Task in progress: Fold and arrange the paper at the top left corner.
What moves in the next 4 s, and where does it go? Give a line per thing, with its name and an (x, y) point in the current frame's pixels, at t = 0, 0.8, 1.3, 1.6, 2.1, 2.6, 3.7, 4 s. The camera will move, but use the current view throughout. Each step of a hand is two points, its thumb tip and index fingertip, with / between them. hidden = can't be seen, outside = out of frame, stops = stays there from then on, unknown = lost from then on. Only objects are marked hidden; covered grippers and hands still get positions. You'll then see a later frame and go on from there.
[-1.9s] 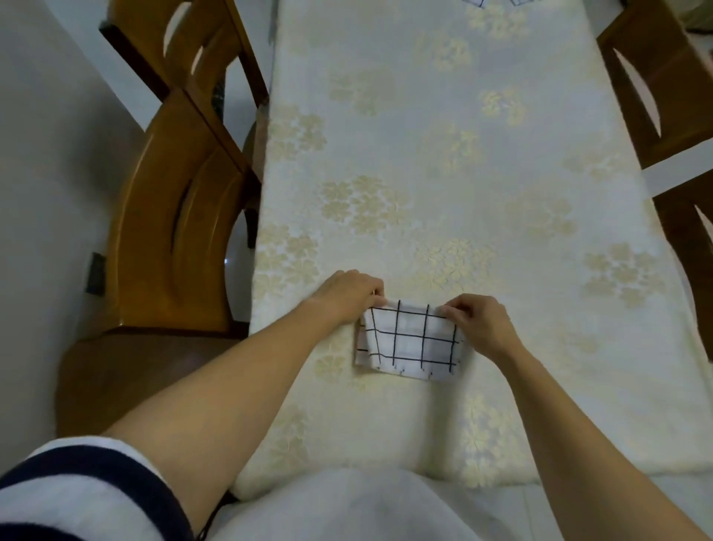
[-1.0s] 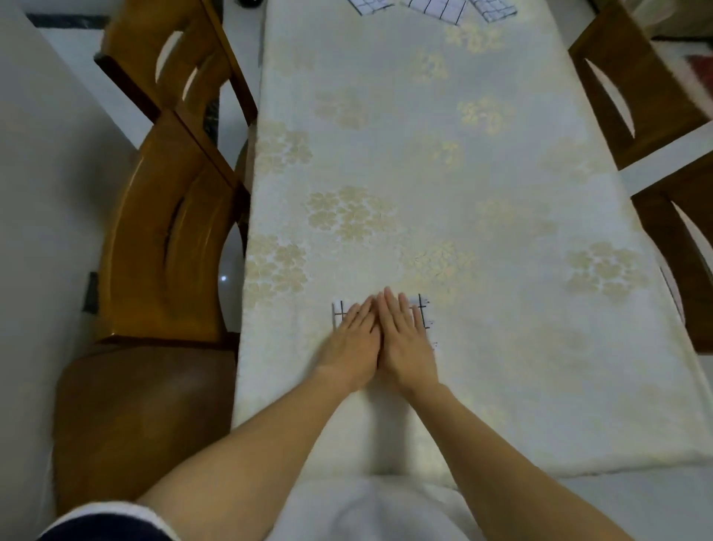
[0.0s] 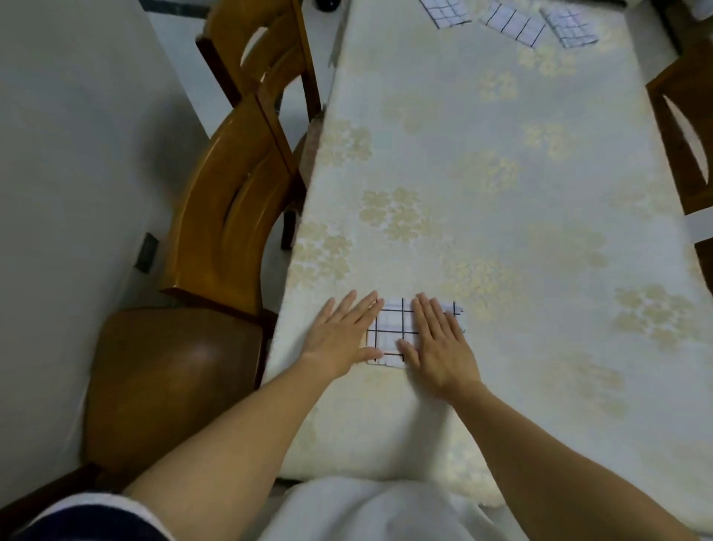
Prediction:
white grid-patterned folded sheet: (409, 332) (417, 341) (409, 349) (413, 349) (408, 351) (434, 397) outside outside
left hand: (381, 347)/(378, 295) (405, 314)/(393, 291) (389, 314)/(384, 306) (405, 335)/(411, 296) (395, 350)/(386, 299) (429, 362)/(426, 359) outside outside
right hand: (402, 337)/(419, 299) (416, 321)/(431, 294) (446, 325)/(464, 340) (435, 325)/(441, 302) (422, 337)/(431, 318) (476, 390)/(484, 396) outside outside

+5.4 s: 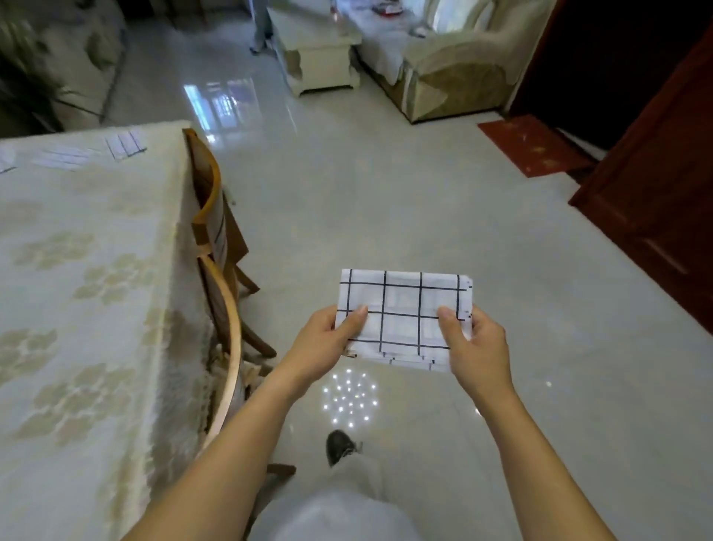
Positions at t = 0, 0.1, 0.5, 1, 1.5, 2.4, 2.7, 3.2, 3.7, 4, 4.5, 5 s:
white grid-patterned folded sheet: (403, 318) (413, 287) (371, 186) (307, 103) (264, 74) (174, 27) (142, 35) (46, 46) outside outside outside outside
left hand: (364, 307)/(375, 323) (378, 276)/(381, 300) (345, 175)/(351, 195) (284, 92)/(292, 108) (239, 68)/(248, 83) (157, 14)/(166, 20) (127, 14)/(138, 32) (30, 32)/(33, 39) outside outside outside outside
right hand: (443, 308)/(436, 316) (448, 275)/(445, 287) (403, 170)/(403, 183) (325, 83)/(323, 83) (274, 52)/(273, 56) (180, 8)/(181, 12) (143, 8)/(157, 18) (41, 13)/(51, 23) outside outside outside outside

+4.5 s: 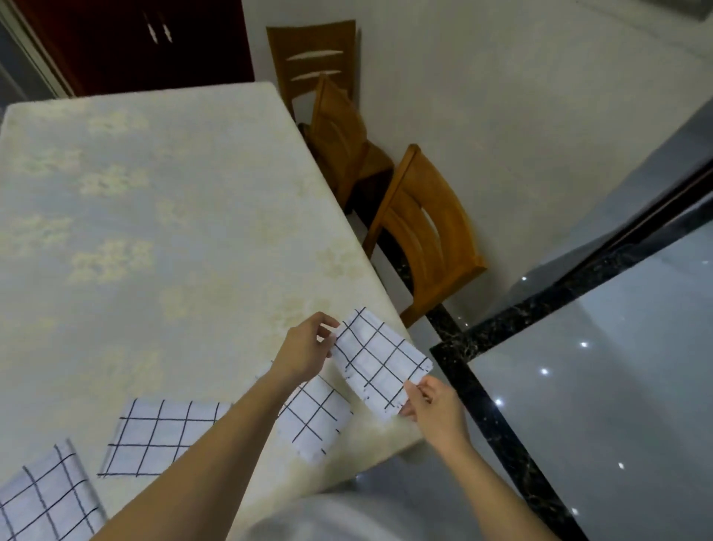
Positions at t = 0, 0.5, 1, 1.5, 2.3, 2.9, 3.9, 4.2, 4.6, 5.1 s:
white grid-patterned folded sheet: (379, 361) (363, 353) (369, 352) stops
white grid-patterned folded sheet: (47, 502) (47, 502) (47, 502) (47, 502) (5, 535) outside stops
white grid-patterned folded sheet: (162, 437) (162, 437) (162, 437) (162, 437) (162, 437) (162, 437) (158, 444) (132, 467) (79, 491) (77, 493)
left hand: (329, 331)/(335, 325) (333, 377)/(331, 345) (274, 429)/(258, 401) outside outside outside (124, 467)/(93, 448) (108, 465)/(86, 442) (83, 512)/(55, 465) (89, 526)/(71, 465)
right hand: (406, 385)/(409, 401) (371, 374)/(369, 356) (298, 408)/(293, 389) outside/(151, 516) (39, 533)/(59, 525) outside (171, 402)/(188, 374) (166, 442)/(181, 445) (117, 472)/(127, 486) (114, 478)/(138, 481)

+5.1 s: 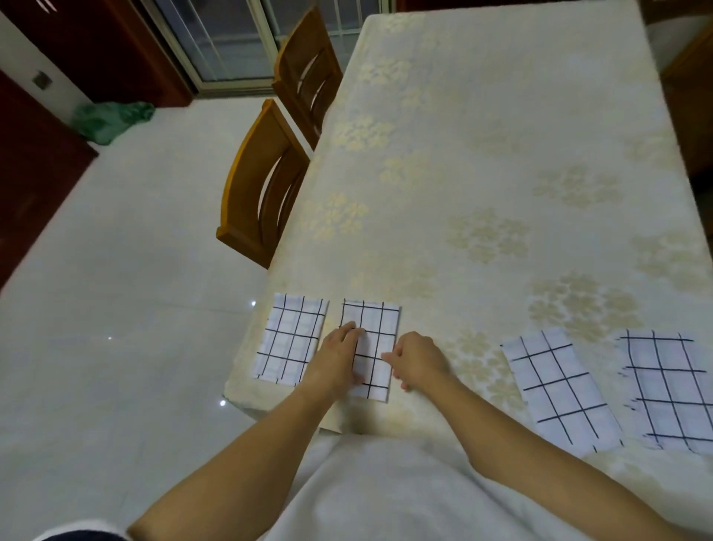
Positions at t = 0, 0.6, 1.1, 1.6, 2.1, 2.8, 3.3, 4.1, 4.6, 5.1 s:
white grid-patterned folded sheet: (671, 388) (671, 388) (671, 388) (671, 388) (671, 388) (671, 388) (660, 389) (550, 374) stops
white grid-patterned folded sheet: (369, 349) (368, 351) (370, 335) stops
white grid-patterned folded sheet: (560, 390) (560, 390) (551, 386) (480, 367) (449, 363) (451, 366) (451, 353) stops
left hand: (361, 375)/(360, 325) (363, 386)/(376, 305) (499, 389)/(525, 348) (454, 365)/(459, 308) (432, 384)/(433, 310) (435, 374)/(445, 308) (572, 408)/(614, 377) (525, 385)/(528, 323) (517, 395)/(533, 319) (488, 372)/(485, 303)
right hand: (384, 353)/(398, 366) (377, 377)/(391, 310) (554, 355)/(579, 346) (487, 343)/(498, 351) (462, 347)/(481, 308) (485, 366)/(511, 325) (699, 387)/outside (564, 370)/(584, 370) (561, 395)/(564, 328) (566, 409)/(577, 324)

